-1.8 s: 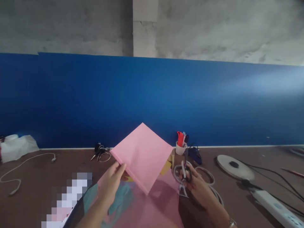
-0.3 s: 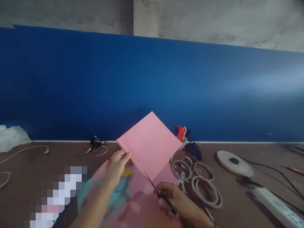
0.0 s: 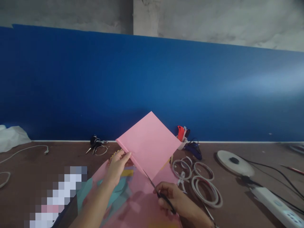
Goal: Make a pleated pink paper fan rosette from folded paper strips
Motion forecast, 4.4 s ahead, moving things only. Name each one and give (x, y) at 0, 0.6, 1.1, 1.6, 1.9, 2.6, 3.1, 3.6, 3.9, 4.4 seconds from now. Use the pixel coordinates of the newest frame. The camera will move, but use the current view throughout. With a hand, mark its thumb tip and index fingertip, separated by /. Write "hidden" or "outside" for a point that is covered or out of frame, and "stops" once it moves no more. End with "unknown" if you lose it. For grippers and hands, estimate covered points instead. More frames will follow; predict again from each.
pink paper sheet: (150, 144) (150, 144) (149, 144) (149, 144) (155, 148) (159, 151) (160, 151) (161, 152) (160, 155) (157, 157)
black-handled scissors: (158, 193) (158, 192) (158, 192) (158, 192) (159, 192) (159, 193) (159, 193) (160, 192) (162, 197) (166, 200)
folded pink paper strip: (133, 161) (134, 161) (133, 161) (133, 161) (138, 165) (140, 167) (141, 168) (143, 170) (144, 171) (146, 173)
left hand: (133, 152)/(134, 153) (133, 152)/(134, 152) (133, 152)/(134, 152) (133, 152)/(134, 152) (137, 155)/(138, 156) (140, 157)/(140, 158) (140, 158)/(142, 158) (142, 159)/(143, 158) (143, 160)/(145, 158) (144, 160)/(146, 160)
right hand: (158, 204)/(155, 195) (157, 204)/(155, 194) (157, 204)/(155, 195) (160, 204)/(156, 195) (159, 204)/(154, 193) (162, 204)/(156, 194) (161, 201)/(157, 194) (162, 202)/(154, 197) (160, 206)/(159, 204) (162, 203)/(158, 203)

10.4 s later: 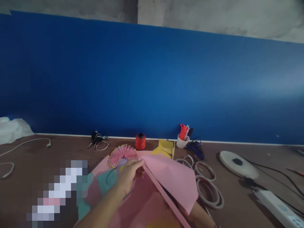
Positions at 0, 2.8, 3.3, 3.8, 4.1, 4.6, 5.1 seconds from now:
pink paper sheet: (174, 177) (183, 181) (183, 169) stops
black-handled scissors: hidden hidden (171, 178) (168, 181) (163, 183) (163, 193) (163, 193)
folded pink paper strip: (163, 193) (161, 195) (164, 192) (141, 152) (145, 159) (147, 163) (153, 151)
left hand: (147, 160)/(144, 166) (151, 165)/(146, 169) (144, 161)/(141, 163) (123, 150)/(122, 149) (130, 154)/(127, 155) (135, 157)/(134, 161) (119, 161)/(122, 154)

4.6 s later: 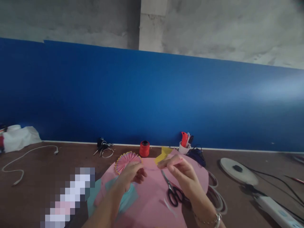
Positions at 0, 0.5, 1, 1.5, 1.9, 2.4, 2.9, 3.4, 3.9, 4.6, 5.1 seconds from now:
folded pink paper strip: (154, 168) (159, 157) (178, 174) (179, 172) (176, 169) (162, 163) (164, 168) (169, 163) (167, 167) (166, 167) (166, 165)
pleated pink paper fan with yellow trim: (128, 161) (131, 161) (132, 163) (137, 161) (146, 154) (158, 162) (160, 163) stops
left hand: (142, 164)/(141, 168) (125, 168)/(127, 162) (125, 166)/(129, 163) (129, 167)/(132, 167) (140, 165)/(141, 166) (145, 158)/(140, 151) (145, 161)/(143, 156) (144, 163)/(145, 162) (146, 166)/(148, 162) (142, 160)/(144, 162) (148, 174)/(157, 155)
right hand: (170, 165)/(169, 169) (161, 158)/(158, 164) (159, 161)/(156, 166) (153, 169)/(154, 167) (158, 166)/(158, 168) (159, 158)/(165, 168) (162, 161)/(167, 167) (162, 164)/(168, 169) (162, 161)/(170, 169) (162, 161)/(170, 169) (161, 157)/(161, 165)

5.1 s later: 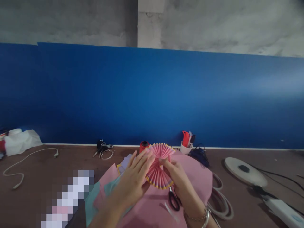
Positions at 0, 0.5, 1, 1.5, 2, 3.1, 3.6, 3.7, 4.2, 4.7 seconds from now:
folded pink paper strip: (165, 167) (164, 165) (177, 177) (177, 177) (177, 177) (168, 174) (172, 176) (173, 177) (160, 168) (162, 169)
pleated pink paper fan with yellow trim: (159, 165) (144, 163) (141, 172) (141, 172) (141, 171) (145, 168) (144, 167) (144, 167) (139, 162) (137, 161)
left hand: (146, 177)/(155, 157) (144, 168)/(142, 169) (150, 178)/(150, 178) (149, 179)/(150, 176) (150, 178)/(151, 174) (146, 165)/(147, 161) (148, 165)/(148, 164) (148, 164)/(149, 166) (139, 162)/(139, 158) (137, 159)/(137, 153)
right hand: (159, 159)/(160, 167) (168, 166)/(170, 173) (165, 172)/(167, 180) (163, 172)/(165, 179) (163, 171)/(164, 177) (160, 171)/(157, 177) (158, 168)/(152, 170) (158, 167)/(152, 170) (160, 165)/(156, 171) (161, 166)/(158, 171)

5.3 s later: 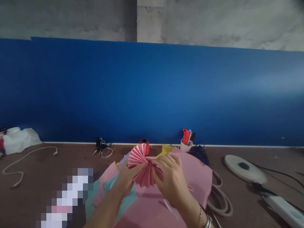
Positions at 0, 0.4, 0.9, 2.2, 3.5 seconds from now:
folded pink paper strip: (170, 175) (172, 175) (160, 168) (149, 161) hidden
pleated pink paper fan with yellow trim: (144, 165) (144, 165) (142, 162) (145, 166) (135, 172)
left hand: (146, 163)/(146, 162) (147, 163)/(146, 162) (140, 156)/(140, 152) (146, 168)/(152, 170) (133, 155)/(131, 166)
right hand: (156, 165)/(151, 166) (157, 165)/(151, 169) (156, 167)/(148, 160) (159, 165)/(147, 156) (141, 181)/(132, 173)

